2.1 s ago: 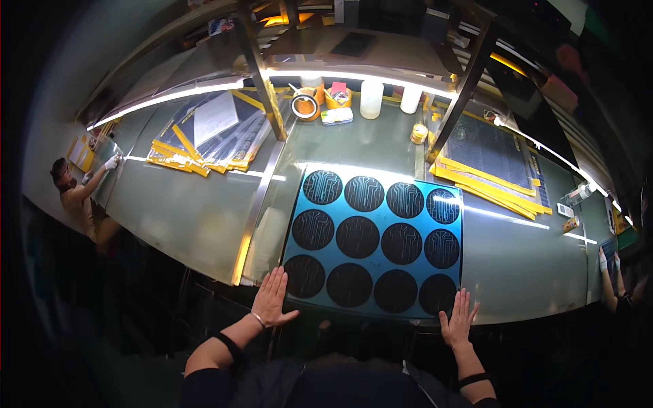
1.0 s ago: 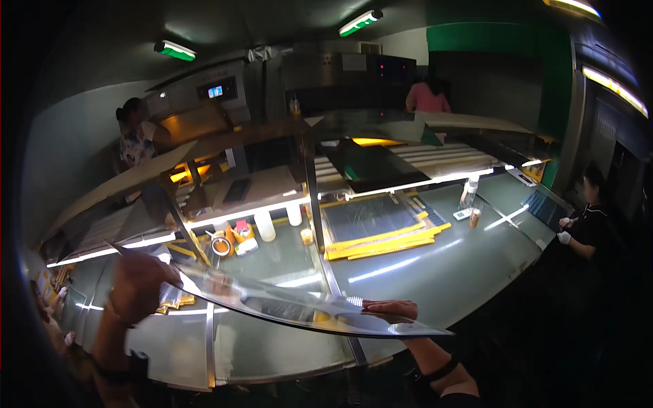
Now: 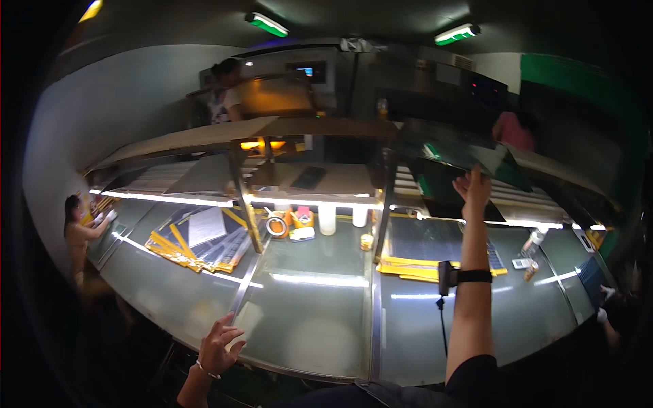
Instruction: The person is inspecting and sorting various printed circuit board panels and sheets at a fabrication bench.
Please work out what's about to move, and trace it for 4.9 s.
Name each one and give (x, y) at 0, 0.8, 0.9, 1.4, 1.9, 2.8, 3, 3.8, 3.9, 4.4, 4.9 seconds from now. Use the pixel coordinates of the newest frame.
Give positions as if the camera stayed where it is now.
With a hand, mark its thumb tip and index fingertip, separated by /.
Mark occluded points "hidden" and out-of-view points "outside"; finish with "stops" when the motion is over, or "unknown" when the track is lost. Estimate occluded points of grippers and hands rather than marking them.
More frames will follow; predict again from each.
blue panel with black circle pattern: (464, 158) (452, 153) hidden hidden hidden hidden hidden hidden hidden hidden hidden
transparent film with fine circuit grid: (454, 196) (435, 290) (408, 331) (285, 335) (247, 296) hidden hidden hidden hidden hidden hidden
blue coated panel: (454, 196) (435, 290) (408, 331) (285, 335) (247, 296) hidden hidden hidden hidden hidden hidden
left hand: (243, 345)/(241, 334) (330, 373)/(333, 363) (340, 370)/(345, 369) (227, 333)/(227, 334) (246, 332)/(243, 318) outside outside outside outside outside outside
right hand: (474, 168)/(475, 174) (425, 358)/(422, 358) (399, 392)/(396, 394) outside outside unknown

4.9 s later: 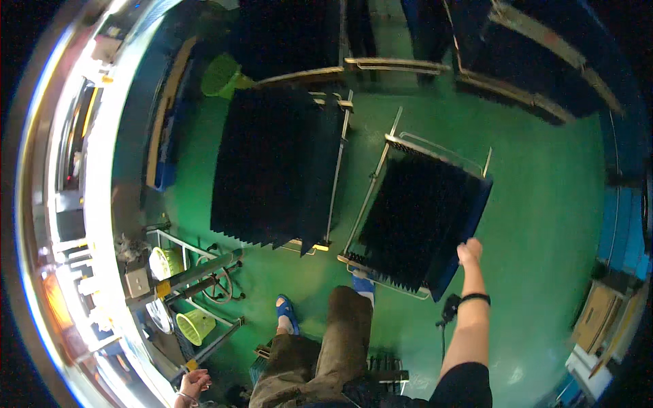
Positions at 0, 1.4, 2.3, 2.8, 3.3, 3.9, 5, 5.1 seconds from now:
transparent film with fine circuit grid: hidden (159, 366) (162, 372) (154, 373) (154, 373) (156, 373) (126, 368) (126, 349)
blue coated panel: (464, 233) (123, 287) (119, 304) (88, 320) (123, 293) (119, 298) stops
left hand: (204, 379)/(203, 374) (174, 390)/(176, 385) (181, 394)/(186, 399) (118, 350)/(123, 353) (140, 355)/(138, 356) (172, 366)/(172, 367) (160, 387)/(154, 392) (164, 385)/(162, 374)
right hand: (459, 243)/(463, 247) (127, 294)/(128, 291) (125, 309)/(131, 312) (77, 319)/(71, 310) (134, 298)/(125, 286) (146, 350)/(146, 354) (122, 372)/(124, 382) (132, 359)/(135, 371)

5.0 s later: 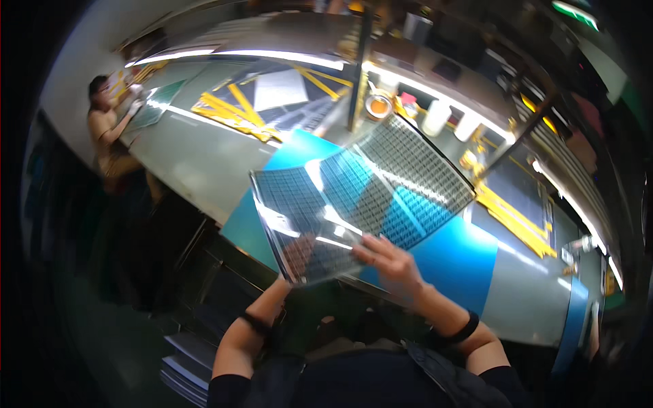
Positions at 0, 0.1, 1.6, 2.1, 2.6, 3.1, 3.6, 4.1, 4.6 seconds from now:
transparent film with fine circuit grid: (352, 202) (386, 237) (443, 258) (439, 261) (442, 256) (437, 261) (434, 259) (440, 259) (442, 256)
left hand: (297, 236)/(296, 237) (304, 257)/(321, 260) (361, 271)/(382, 252) unknown
right hand: (378, 258)/(359, 247) (388, 295)/(370, 286) (483, 311)/(486, 307) (482, 312)/(485, 308) (490, 301)/(491, 291) (491, 254)/(495, 248) (493, 251)/(495, 244) (494, 251)/(495, 245) (485, 252)/(497, 245)

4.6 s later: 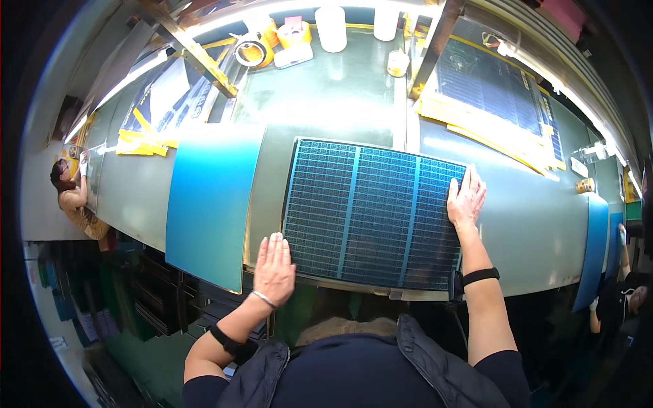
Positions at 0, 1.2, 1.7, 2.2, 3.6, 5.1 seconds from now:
transparent film with fine circuit grid: (380, 214) (382, 216) (379, 216) (379, 215) (405, 166) hidden
blue coated panel: (211, 202) (211, 202) (211, 202) (211, 202) (201, 209) (409, 198)
blue coated panel: (380, 214) (380, 214) (380, 214) (379, 215) (404, 169) hidden
left hand: (294, 266)/(283, 239) (297, 159)/(294, 145) (315, 165)/(297, 138) (294, 190)/(278, 167) (217, 282)/(220, 269) (280, 304)/(275, 302)
right hand: (455, 182)/(471, 168) (449, 290)/(476, 250) (383, 265)/(382, 228) (458, 212)/(477, 193) (535, 226)/(528, 221) (299, 280)/(290, 274)

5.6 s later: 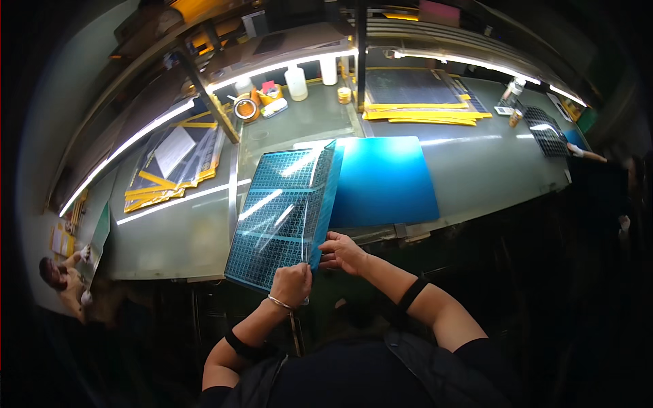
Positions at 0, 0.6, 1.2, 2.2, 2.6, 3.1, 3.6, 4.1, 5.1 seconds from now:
transparent film with square circuit pattern: (281, 214) (318, 175) (500, 226) (455, 238) (455, 252) (453, 260) (404, 204) (395, 200) (370, 233)
blue coated panel: (291, 214) (372, 192) (535, 326) (463, 401) (468, 396) (472, 392) (475, 392) hidden hidden
left hand: (310, 268)/(304, 276) (334, 264)/(331, 265) (452, 239)/(446, 240) (472, 200)/(470, 194) (474, 212)/(471, 209) (463, 232)/(460, 233) (353, 144)/(344, 147) (300, 268)/(309, 265) (305, 281)/(306, 279)
right hand: (321, 246)/(316, 239) (372, 237)/(380, 220) (519, 360)/(520, 354) outside (447, 407)/(454, 407) (455, 399)/(464, 400) (457, 398)/(460, 401) (472, 275)/(448, 275) (444, 239)/(442, 236)

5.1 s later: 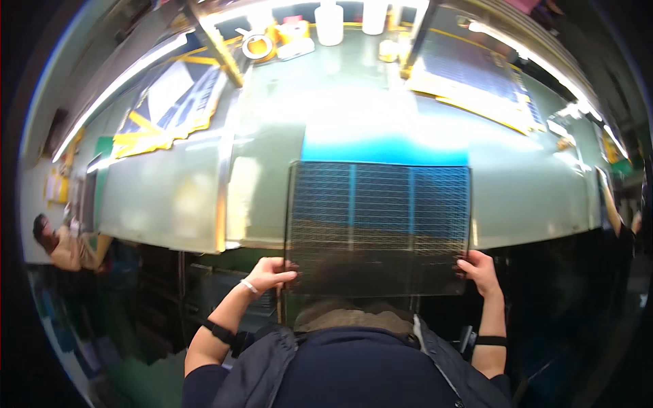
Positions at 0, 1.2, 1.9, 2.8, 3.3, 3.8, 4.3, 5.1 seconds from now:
transparent film with square circuit pattern: (380, 235) (384, 167) stops
left hand: (294, 276)/(296, 271) (296, 204)/(305, 185) (292, 219)/(305, 194) (284, 226)/(296, 200) (280, 228)/(295, 202) (280, 229)/(294, 203) (281, 227)/(289, 194) (319, 129)/(310, 110)
right hand: (460, 261)/(458, 255) (472, 206)/(472, 202) (474, 209)/(475, 204) (459, 147)/(463, 132) (457, 142)/(462, 141) (457, 143)/(459, 135) (454, 145)/(458, 132) (448, 146)/(462, 133)

